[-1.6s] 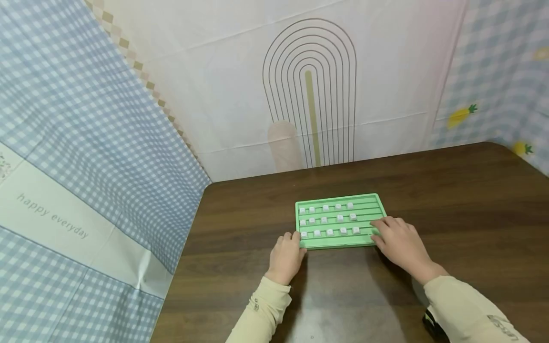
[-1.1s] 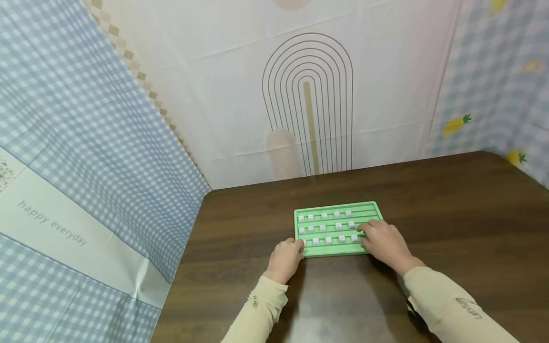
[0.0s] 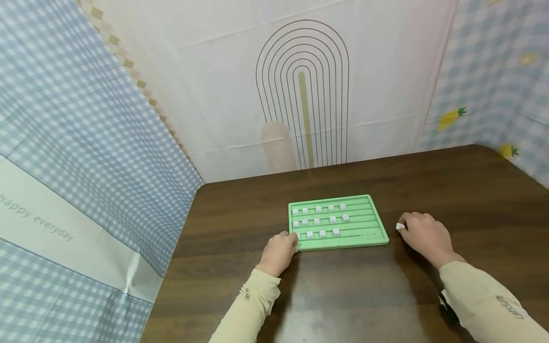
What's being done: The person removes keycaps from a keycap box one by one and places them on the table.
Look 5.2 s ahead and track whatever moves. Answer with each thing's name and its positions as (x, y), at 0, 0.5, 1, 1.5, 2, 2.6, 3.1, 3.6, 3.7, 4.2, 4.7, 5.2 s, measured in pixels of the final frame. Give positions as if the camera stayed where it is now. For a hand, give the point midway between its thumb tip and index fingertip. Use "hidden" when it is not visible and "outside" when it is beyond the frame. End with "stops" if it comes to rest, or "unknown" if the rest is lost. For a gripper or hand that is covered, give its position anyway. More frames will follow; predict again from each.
white keycap: (335, 232) (335, 232) (335, 232) (337, 229) (415, 220) (414, 228) stops
white keycap: (323, 233) (323, 233) (323, 233) (323, 233) (323, 233) (323, 233) (323, 233) (321, 233) (322, 231) (420, 214) (428, 230) (427, 231)
right hand: (401, 226) (385, 221) (335, 230) (339, 228) (411, 220) (409, 225) (329, 230) (321, 233) (323, 230) (416, 215) (426, 230) (361, 217)

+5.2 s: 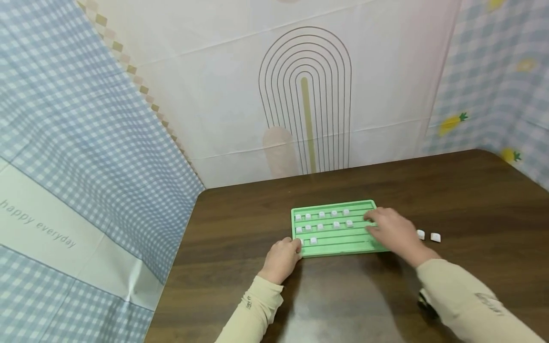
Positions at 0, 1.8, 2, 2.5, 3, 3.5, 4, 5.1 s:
white keycap: (313, 240) hidden (450, 238) stops
white keycap: (301, 241) (301, 241) (301, 241) (301, 241) (301, 241) (302, 242) (323, 230) hidden

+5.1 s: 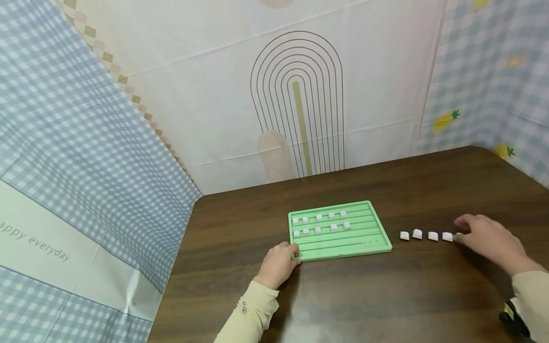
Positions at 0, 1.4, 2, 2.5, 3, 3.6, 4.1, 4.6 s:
white keycap: (347, 225) (354, 218) (401, 222) stops
right hand: (455, 231) (355, 218) (401, 221) (361, 214) (332, 225) (335, 223) unknown

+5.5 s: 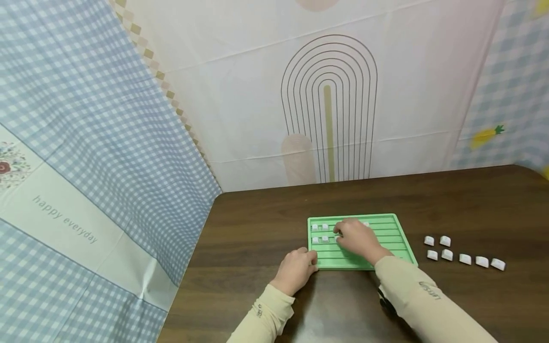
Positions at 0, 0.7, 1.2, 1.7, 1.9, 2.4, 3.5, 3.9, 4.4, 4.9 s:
white keycap: (337, 237) (370, 227) (466, 240) (463, 242) stops
white keycap: (325, 239) (325, 239) (325, 239) (325, 239) (325, 239) (325, 239) hidden (477, 245) stops
right hand: (338, 235) (369, 226) (460, 239) unknown

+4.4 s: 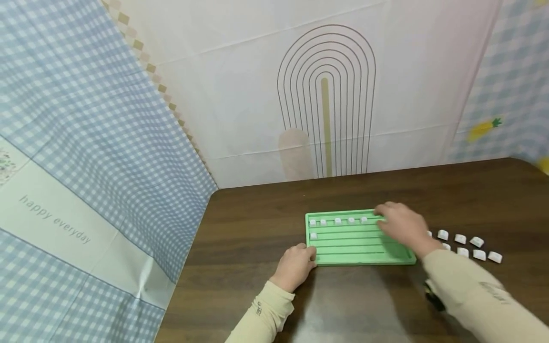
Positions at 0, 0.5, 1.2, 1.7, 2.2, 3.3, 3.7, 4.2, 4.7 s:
white keycap: (313, 235) (313, 235) (331, 226) (478, 223) (488, 238) stops
white keycap: (364, 219) (364, 219) (364, 219) (364, 219) (364, 219) (364, 219) (359, 219) (405, 207) (410, 212)
right hand: (378, 218) (313, 233) (334, 224) (479, 223) (492, 234) (364, 217) (360, 219) (403, 209) (409, 212)

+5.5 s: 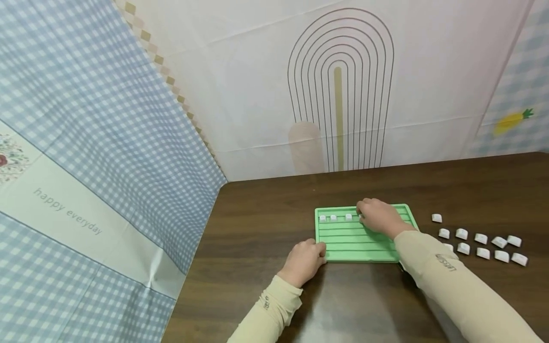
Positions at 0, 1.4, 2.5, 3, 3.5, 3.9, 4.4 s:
white keycap: (361, 216) hidden (454, 220) stops
white keycap: (348, 217) (348, 217) (352, 211) (389, 214) (430, 218) (471, 222) (471, 222)
right hand: (361, 217) (413, 204) (355, 212) unknown

